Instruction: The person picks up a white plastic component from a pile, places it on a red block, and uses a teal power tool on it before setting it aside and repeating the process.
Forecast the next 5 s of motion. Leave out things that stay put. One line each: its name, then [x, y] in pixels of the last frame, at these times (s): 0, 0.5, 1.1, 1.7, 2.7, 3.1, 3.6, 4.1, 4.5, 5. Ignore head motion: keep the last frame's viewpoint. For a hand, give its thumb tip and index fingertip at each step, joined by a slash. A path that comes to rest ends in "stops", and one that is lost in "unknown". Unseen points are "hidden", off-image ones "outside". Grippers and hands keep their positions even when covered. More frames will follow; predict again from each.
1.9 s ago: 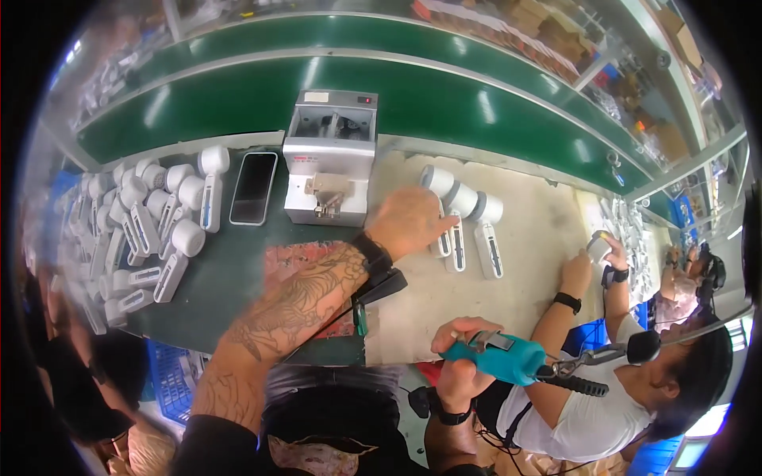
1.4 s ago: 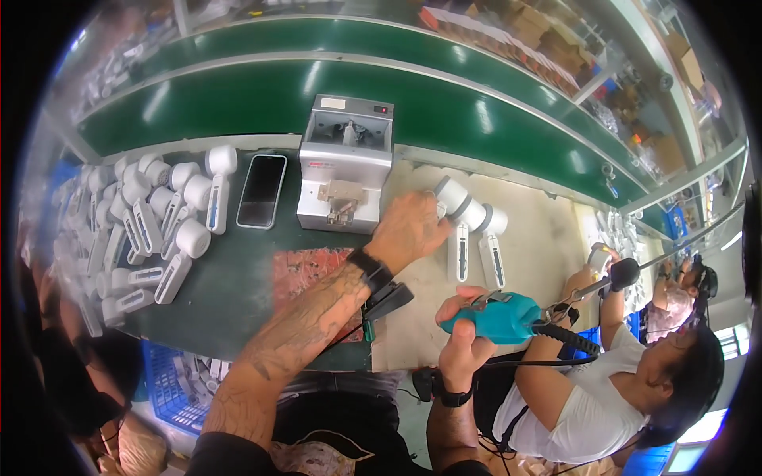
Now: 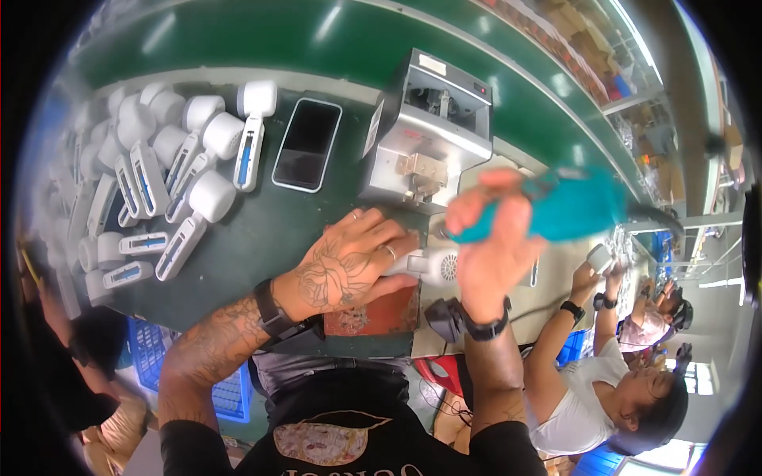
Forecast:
teal electric screwdriver: [548, 208] [531, 243] [549, 202] [560, 258] [527, 268] [584, 256] [548, 245] [540, 244] [522, 285] [543, 338]
white handheld fan: [414, 263] [416, 266] [418, 263] [419, 264] [410, 267] [416, 288] [59, 181] [85, 132] hidden hidden
white handheld fan: [527, 239] [527, 239] [527, 239] [527, 239] [527, 239] [527, 239] [527, 239] [527, 239] [527, 239] [507, 228]
left hand: [406, 279]/[417, 242] [408, 283]/[418, 246] [405, 280]/[416, 245] [399, 274]/[417, 240] [406, 281]/[427, 248] [382, 287]/[406, 260] [63, 191]/[53, 173] [85, 141]/[78, 125] [385, 194]/[381, 175] [514, 247]/[492, 226]
right hand: [517, 196]/[483, 179] [503, 241]/[480, 219] [514, 187]/[482, 175] [530, 242]/[494, 212] [503, 274]/[483, 250] [591, 237]/[570, 217] [543, 234]/[523, 213] [535, 235]/[518, 211] [504, 289]/[493, 257] [528, 341]/[518, 304]

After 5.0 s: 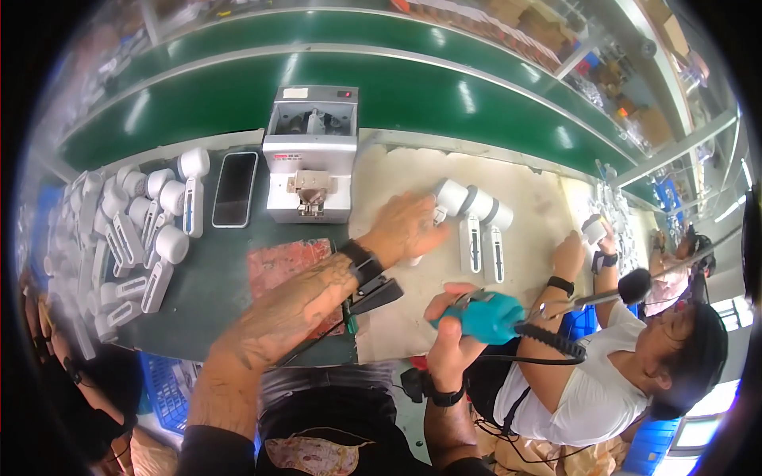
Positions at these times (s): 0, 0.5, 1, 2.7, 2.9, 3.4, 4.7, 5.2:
teal electric screwdriver: [482, 317] [457, 274] [388, 248] [378, 161] [348, 131] [376, 191] [365, 161] [377, 227]
white handheld fan: [437, 215] [325, 264] [310, 269] [305, 264] [298, 261] stops
left hand: [450, 231]/[426, 219] [334, 282]/[337, 263] [336, 286]/[330, 263] [326, 276]/[325, 247] [325, 280]/[325, 247] [326, 276]/[322, 247] [315, 270]/[318, 245] [316, 275]/[321, 245]
right hand: [451, 322]/[450, 287] [430, 280]/[421, 246] [379, 264]/[357, 214] [352, 169]/[343, 167] [310, 134]/[315, 137] [337, 200]/[343, 186] [331, 163]/[327, 172] [339, 240]/[342, 221]

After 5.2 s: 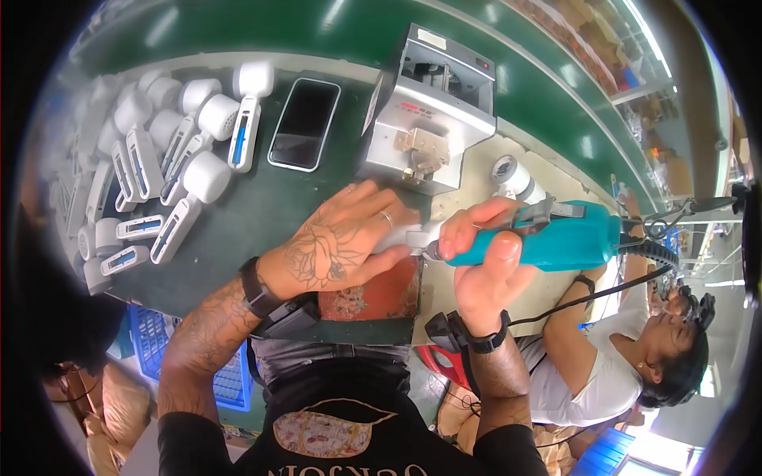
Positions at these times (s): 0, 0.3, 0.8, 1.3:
teal electric screwdriver: [538, 238] [533, 234] [600, 257] [557, 219]
white handheld fan: [412, 238] [411, 231] [413, 261] [303, 182]
left hand: [398, 250]/[411, 217] [397, 246]/[411, 212] [395, 273]/[413, 245] [307, 223]/[293, 188]
right hand: [511, 246]/[475, 208] [495, 236]/[471, 219] [590, 236]/[566, 205] [553, 201]/[544, 181]

